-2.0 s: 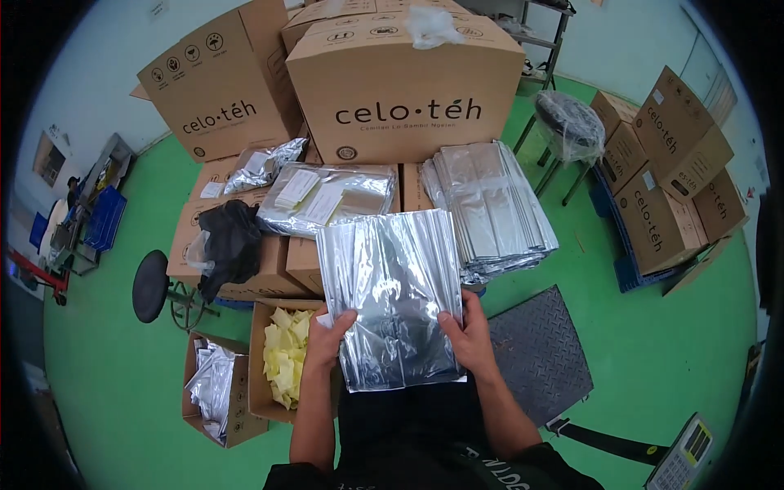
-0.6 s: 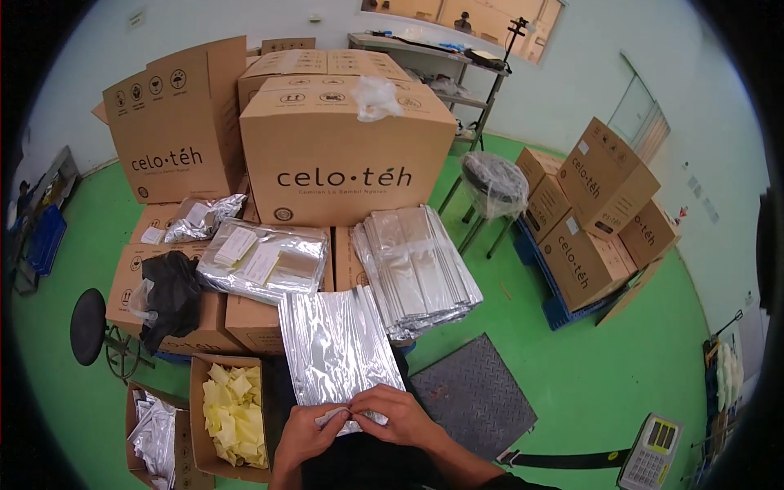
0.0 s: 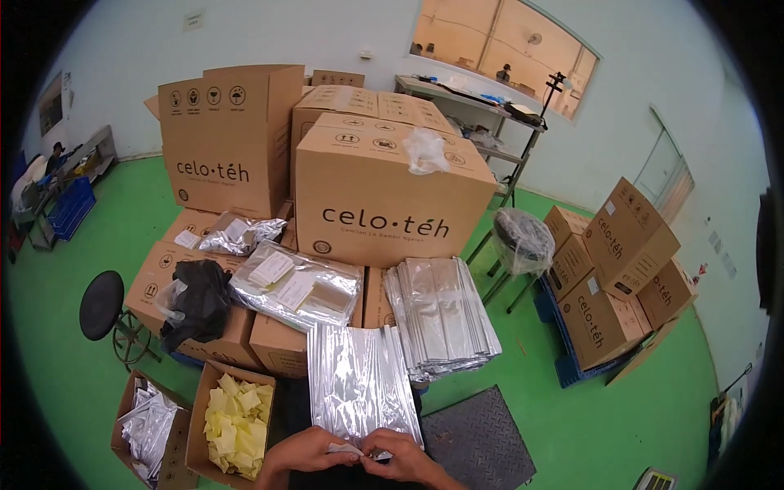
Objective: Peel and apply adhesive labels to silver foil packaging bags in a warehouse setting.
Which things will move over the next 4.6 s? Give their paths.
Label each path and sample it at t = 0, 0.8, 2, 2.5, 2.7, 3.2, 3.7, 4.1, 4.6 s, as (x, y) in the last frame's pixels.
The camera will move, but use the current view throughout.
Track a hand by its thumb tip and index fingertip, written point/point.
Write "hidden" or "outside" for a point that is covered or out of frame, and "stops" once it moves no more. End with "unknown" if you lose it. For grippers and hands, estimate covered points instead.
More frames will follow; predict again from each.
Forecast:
silver foil bag: (361, 383) (361, 383) (361, 383) (361, 383) (361, 383) (361, 383) (355, 391) (341, 397) (145, 411)
bunch of white adhesive labels: (343, 450) (357, 451) (328, 436) (346, 431) (377, 438) (346, 418) (322, 399) (285, 408) (161, 456)
white printed label: hidden hidden (368, 422) (352, 400) (366, 404) (364, 393) (362, 394) (344, 399) (159, 407)
yellow backing paper: hidden hidden (391, 417) (417, 445) (411, 448) (401, 433) (414, 435) (425, 436) (440, 438)
left hand: (357, 458)/(360, 455) (366, 455)/(361, 450) (353, 430)/(356, 428) (359, 421)/(352, 414) (382, 432)/(377, 420) (367, 428)/(361, 406) (330, 399)/(315, 383) (298, 401)/(294, 396) (146, 442)/(147, 440)
right hand: (365, 459)/(366, 452) (368, 451)/(370, 443) (396, 422)/(398, 417) (410, 411)/(411, 403) (387, 412)/(385, 407) (379, 398)/(389, 393) (402, 404)/(415, 387) (403, 405)/(411, 395) (434, 399)/(434, 398)

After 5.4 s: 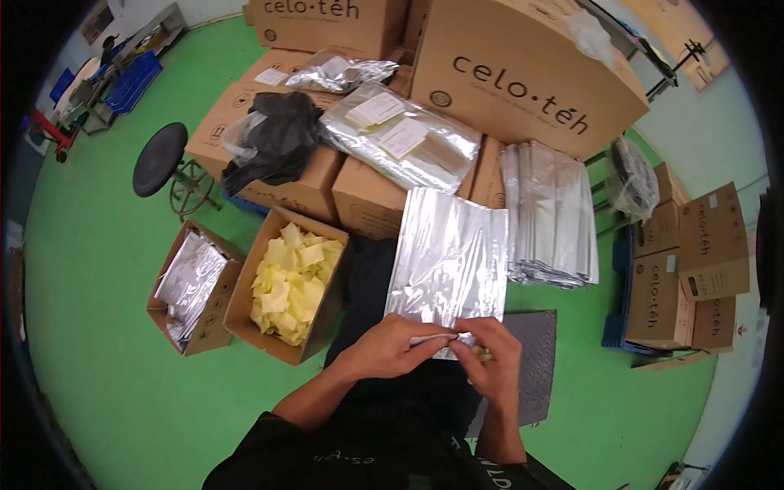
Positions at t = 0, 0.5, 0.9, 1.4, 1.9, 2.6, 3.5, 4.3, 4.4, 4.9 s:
bunch of white adhesive labels: (430, 339) (436, 339) (436, 343) (432, 337) (429, 339) (443, 351) (436, 322) (420, 317) (411, 313) (420, 307)
white printed label: hidden hidden hidden hidden hidden hidden hidden (467, 300) (451, 284) (443, 275)
yellow backing paper: (481, 354) (485, 355) (483, 357) (466, 357) (475, 360) (472, 359) (475, 330) (473, 361) (487, 354) (494, 356)
yellow backing paper: hidden hidden hidden hidden hidden hidden hidden (476, 312) (495, 297) (519, 325)
left hand: (440, 341)/(450, 330) (450, 344)/(453, 337) (447, 347)/(448, 338) (442, 352)/(442, 345) (442, 353)/(441, 346) (449, 357)/(440, 350) (451, 328)/(444, 315) (453, 321)/(455, 314) (427, 293)/(430, 291) (436, 298)/(433, 293)
right hand: (460, 341)/(468, 322) (461, 348)/(467, 341) (459, 355)/(464, 346) (446, 354)/(454, 346) (449, 358)/(454, 348) (456, 353)/(460, 345) (460, 323)/(464, 318) (480, 317)/(484, 319) (507, 310)/(510, 312) (504, 307)/(508, 299)

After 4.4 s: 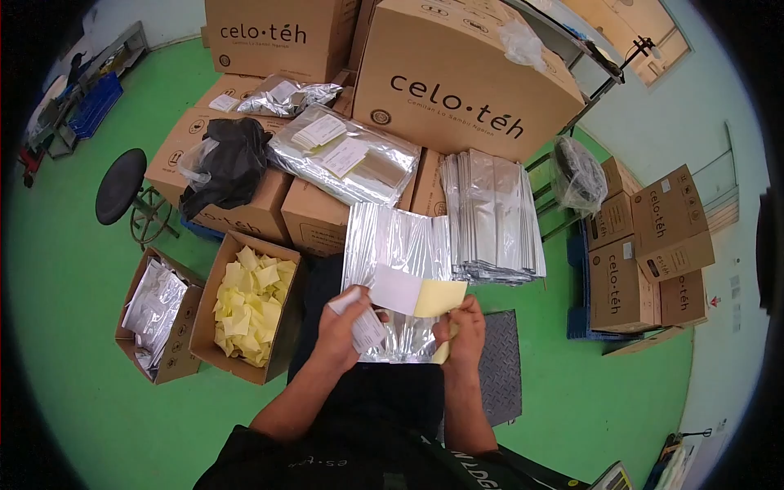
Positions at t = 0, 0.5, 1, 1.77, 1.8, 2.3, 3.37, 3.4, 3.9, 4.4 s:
silver foil bag: (397, 277) (397, 277) (397, 277) (397, 277) (397, 277) (392, 286) (308, 287) (301, 279) (145, 311) (158, 302)
bunch of white adhesive labels: (359, 320) (366, 313) (359, 322) (351, 334) (345, 335) (236, 301) (258, 313) (251, 312) (167, 349) (254, 315)
white printed label: (394, 289) (384, 280) (405, 290) (398, 290) (398, 290) (393, 290) (307, 312) (302, 308) hidden hidden
yellow backing paper: (440, 353) (447, 354) (421, 342) (377, 320) (370, 320) hidden hidden hidden hidden hidden
yellow backing paper: (440, 298) (467, 322) (435, 320) (381, 316) (374, 315) hidden hidden hidden hidden hidden
left hand: (372, 300)/(375, 297) (380, 302)/(376, 298) (402, 328)/(399, 302) (385, 338)/(381, 304) (376, 335)/(372, 302) (254, 292)/(249, 285) (272, 301)/(273, 284) (263, 300)/(262, 290) (152, 336)/(156, 336) (250, 294)/(272, 297)
right hand: (454, 309)/(457, 310) (450, 306)/(453, 299) (422, 284)/(424, 285) (401, 286)/(386, 287) (392, 286)/(375, 287) (404, 298)/(428, 275) (374, 345)/(374, 333) (373, 336)/(372, 322) (480, 302)/(472, 298) (444, 311)/(441, 306)

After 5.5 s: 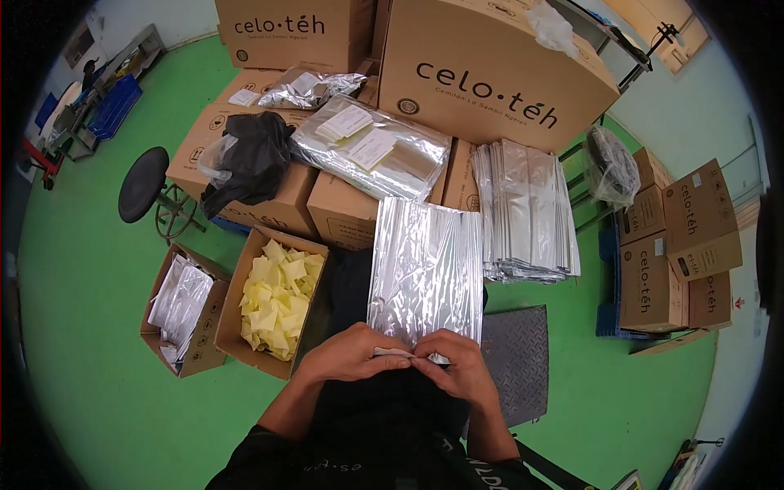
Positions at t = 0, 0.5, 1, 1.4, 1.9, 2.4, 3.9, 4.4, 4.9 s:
silver foil bag: (426, 277) (426, 277) (426, 277) (426, 277) (426, 277) (426, 277) (347, 289) (405, 286) (407, 287)
bunch of white adhesive labels: (392, 353) (402, 352) (409, 339) (406, 331) (378, 325) (416, 332) (275, 295) (339, 295) (341, 295)
white printed label: hidden hidden hidden (432, 302) (417, 297) (414, 288) (347, 296) (405, 291) (403, 292)
yellow backing paper: hidden hidden hidden (448, 310) (468, 304) (464, 366) hidden hidden hidden
left hand: (407, 362)/(409, 357) (413, 359)/(411, 353) (422, 340)/(419, 331) (429, 334)/(425, 320) (391, 305)/(401, 304) (424, 324)/(423, 313) (302, 284)/(302, 287) (359, 284)/(352, 276) (361, 286)/(353, 279)
right hand: (416, 363)/(420, 353) (421, 356)/(423, 348) (435, 327)/(441, 322) (434, 330)/(435, 326) (481, 313)/(486, 314) (457, 308)/(455, 299) (456, 302)/(473, 290) (448, 321)/(463, 303) (446, 318)/(460, 296)

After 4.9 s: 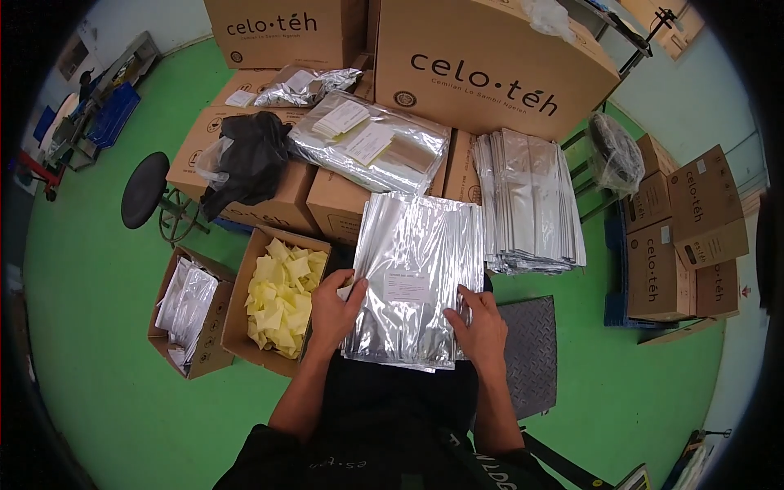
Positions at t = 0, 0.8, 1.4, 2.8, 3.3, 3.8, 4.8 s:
silver foil bag: (409, 282) (172, 289) (184, 304) stops
bunch of white adhesive labels: (345, 292) (194, 332) (238, 309) (415, 325) (418, 319) (418, 304) (411, 316)
left hand: (365, 282)/(357, 275) (175, 325)/(179, 321) (224, 292)/(237, 288) (428, 338)/(427, 331) (429, 326)/(423, 320) (436, 310)/(434, 297) (436, 315)/(435, 307)
right hand: (452, 312)/(466, 289) (477, 298)/(494, 271) (431, 337)/(439, 311) (435, 340)/(439, 332) (430, 322)/(438, 316) (443, 307)/(445, 304) (445, 315)/(450, 309)

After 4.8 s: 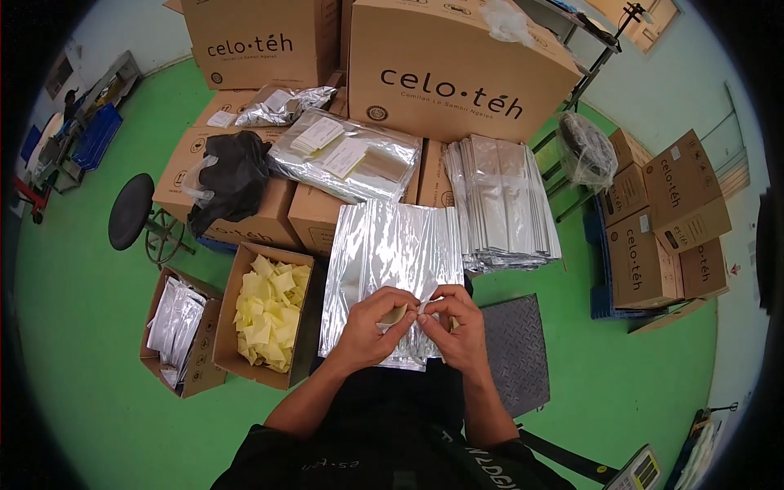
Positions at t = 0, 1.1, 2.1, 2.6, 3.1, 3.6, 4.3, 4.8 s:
silver foil bag: (407, 279) (407, 279) (392, 276) (153, 318) (173, 318) stops
bunch of white adhesive labels: (392, 317) (406, 321) (332, 288) (184, 366) (251, 323) (400, 325) (399, 328) (401, 343)
white printed label: (426, 299) (422, 286) (396, 289) (170, 312) hidden hidden hidden hidden
yellow backing paper: (453, 323) (460, 328) (474, 319) (481, 314) (473, 328) (447, 336) (442, 337) (438, 346)
left hand: (416, 315)/(414, 307) (417, 324)/(411, 299) (352, 286)/(347, 278) (168, 351)/(172, 350) (243, 305)/(260, 299) (411, 326)/(414, 324) (409, 332)/(406, 326) (406, 349)/(401, 342)
right hand: (425, 315)/(429, 309) (433, 284)/(436, 285) (447, 295)/(466, 273) (463, 300)/(466, 299) (452, 319)/(458, 310) (421, 325)/(426, 319) (416, 339)/(419, 331) (415, 351)/(419, 343)

